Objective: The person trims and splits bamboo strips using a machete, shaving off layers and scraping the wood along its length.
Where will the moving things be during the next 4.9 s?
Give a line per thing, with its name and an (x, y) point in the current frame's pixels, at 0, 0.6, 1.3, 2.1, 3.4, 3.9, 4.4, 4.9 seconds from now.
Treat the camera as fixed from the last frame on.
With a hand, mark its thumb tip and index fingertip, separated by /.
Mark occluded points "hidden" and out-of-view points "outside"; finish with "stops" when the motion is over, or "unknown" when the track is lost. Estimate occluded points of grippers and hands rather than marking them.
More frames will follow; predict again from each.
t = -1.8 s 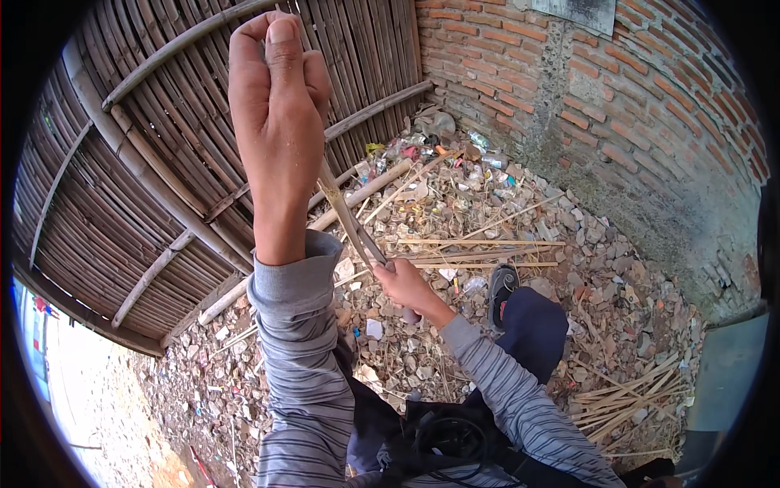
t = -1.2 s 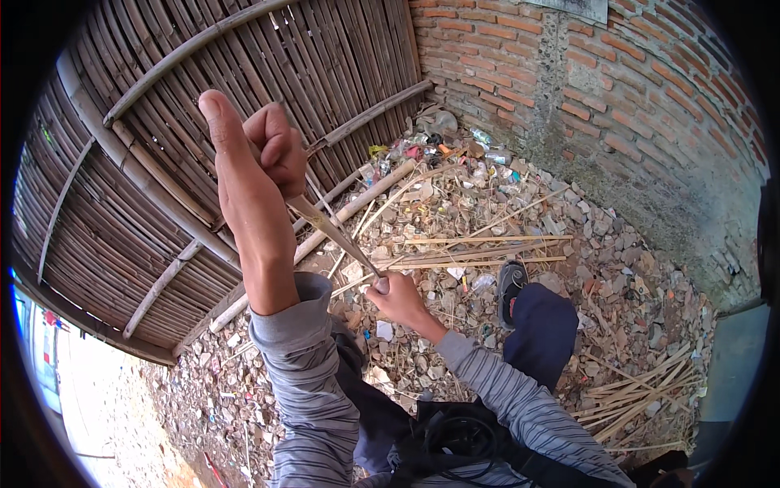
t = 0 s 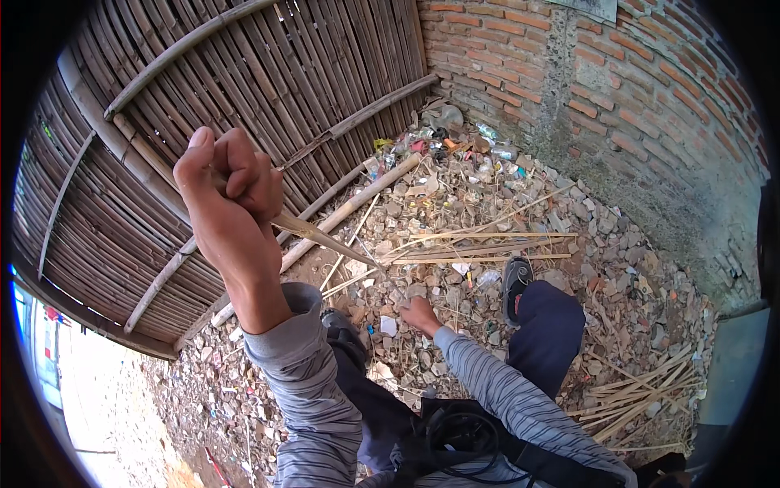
machete with dark blade: (403, 296) (412, 264) (522, 129) (558, 130) (361, 274) (361, 267) (370, 249) (373, 248)
long flat bamboo strip: (311, 233) (280, 303) (383, 257) (468, 230) (425, 177) (425, 180) (435, 181) (432, 187)
left hand: (206, 120)/(231, 183) (71, 355)/(108, 388) (234, 387)/(249, 392) (393, 342)/(375, 340) (426, 296)/(413, 301) (427, 296)/(409, 304) (430, 298)/(415, 301) (423, 289)/(423, 290)
right hand: (399, 305)/(410, 307) (406, 289)/(415, 302) (493, 143)/(487, 146) (522, 149)/(535, 162) (421, 289)/(437, 269) (418, 279)/(437, 265) (425, 270)/(440, 253) (425, 270)/(440, 255)

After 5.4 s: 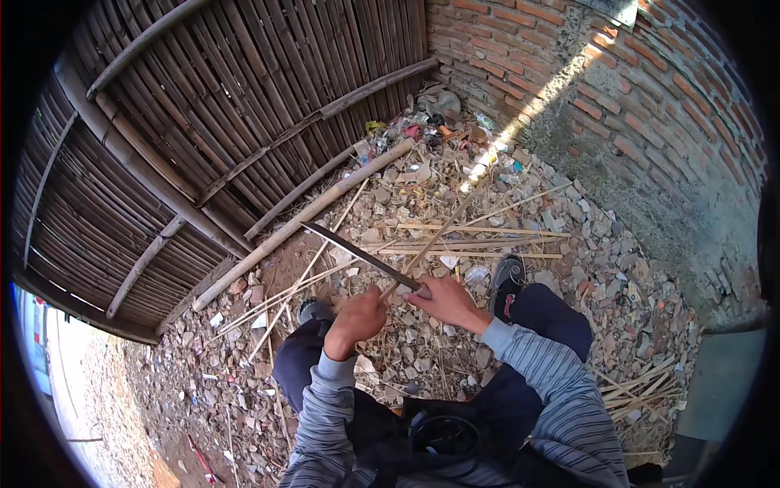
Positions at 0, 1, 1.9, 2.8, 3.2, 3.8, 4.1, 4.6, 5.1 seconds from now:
machete with dark blade: (368, 259) (348, 253) (354, 253) (387, 240) (383, 238) (385, 236) (374, 237) (370, 245) (439, 230)
long flat bamboo strip: (425, 250) (411, 263) (419, 254) (430, 248) (426, 247) (415, 251) (414, 250) (407, 250) (383, 265)
left hand: (384, 305)/(375, 298) (359, 316)/(352, 323) (298, 312)/(340, 309) (333, 303)/(357, 306) (332, 305)/(354, 304) (306, 306)/(332, 306) (308, 309)/(329, 304) (305, 323)/(320, 312) (278, 323)/(300, 316)
right hand: (409, 297)/(425, 291) (407, 308)/(419, 298) (411, 315)/(423, 301) (440, 292)/(446, 282) (436, 293)/(439, 281) (429, 287)/(432, 281) (420, 295)/(423, 288) (431, 292)/(431, 280) (447, 285)/(452, 285)

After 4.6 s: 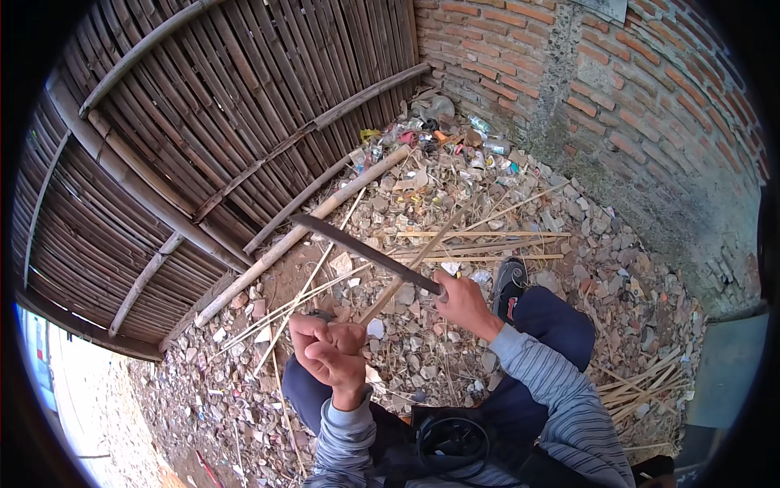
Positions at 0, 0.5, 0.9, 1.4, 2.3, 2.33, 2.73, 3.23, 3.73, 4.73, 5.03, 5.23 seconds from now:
machete with dark blade: (372, 256) (440, 238) (355, 273) (391, 251) (396, 298) (396, 300) (388, 325) (413, 261) (430, 238) (378, 298) (388, 288) (392, 298)
long flat bamboo strip: (412, 264) (389, 280) (394, 273) (395, 273) (443, 282) (445, 283) (453, 283) (453, 272) (453, 263) (431, 215) (438, 235) (430, 258)
left hand: (312, 342)/(326, 330) (285, 344)/(306, 334) (282, 351)/(304, 336) (301, 358)/(314, 337) (414, 348)/(421, 357) (415, 350)/(422, 357) (416, 363)/(418, 366) (405, 374)/(407, 377) (395, 403)/(395, 402) (424, 338)/(422, 342) (412, 321)/(419, 336) (413, 326)/(419, 337)
right hand: (435, 301)/(435, 288) (450, 292)/(456, 292) (421, 319)/(424, 307) (445, 295)/(443, 282) (447, 322)/(450, 313) (449, 325)/(451, 316) (459, 341)/(449, 323) (472, 298)/(473, 282) (491, 271)/(491, 257) (443, 317)/(466, 301) (441, 320)/(457, 310) (438, 334)/(452, 326)

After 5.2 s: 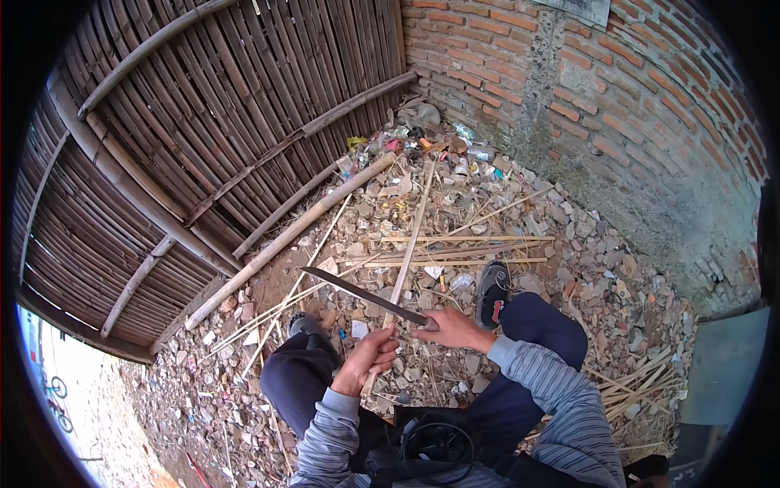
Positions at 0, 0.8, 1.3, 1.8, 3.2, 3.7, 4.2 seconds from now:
machete with dark blade: (372, 298) (372, 310) (377, 308) (391, 291) (397, 290) (431, 261) (385, 283)
long flat bamboo strip: (407, 259) (409, 268) (412, 281) (414, 283) (409, 312) (420, 325) (399, 319)
left hand: (391, 325)/(397, 335) (398, 350)/(400, 352) (396, 352)/(398, 354) (397, 351)/(398, 354) (373, 406)/(375, 406) (364, 440)/(366, 436) (347, 435)/(351, 431)
right hand: (416, 333)/(431, 326) (422, 333)/(428, 324) (428, 330)/(428, 327) (432, 325)/(436, 320) (440, 319)/(441, 313) (464, 297)/(466, 291) (439, 300)/(441, 295)

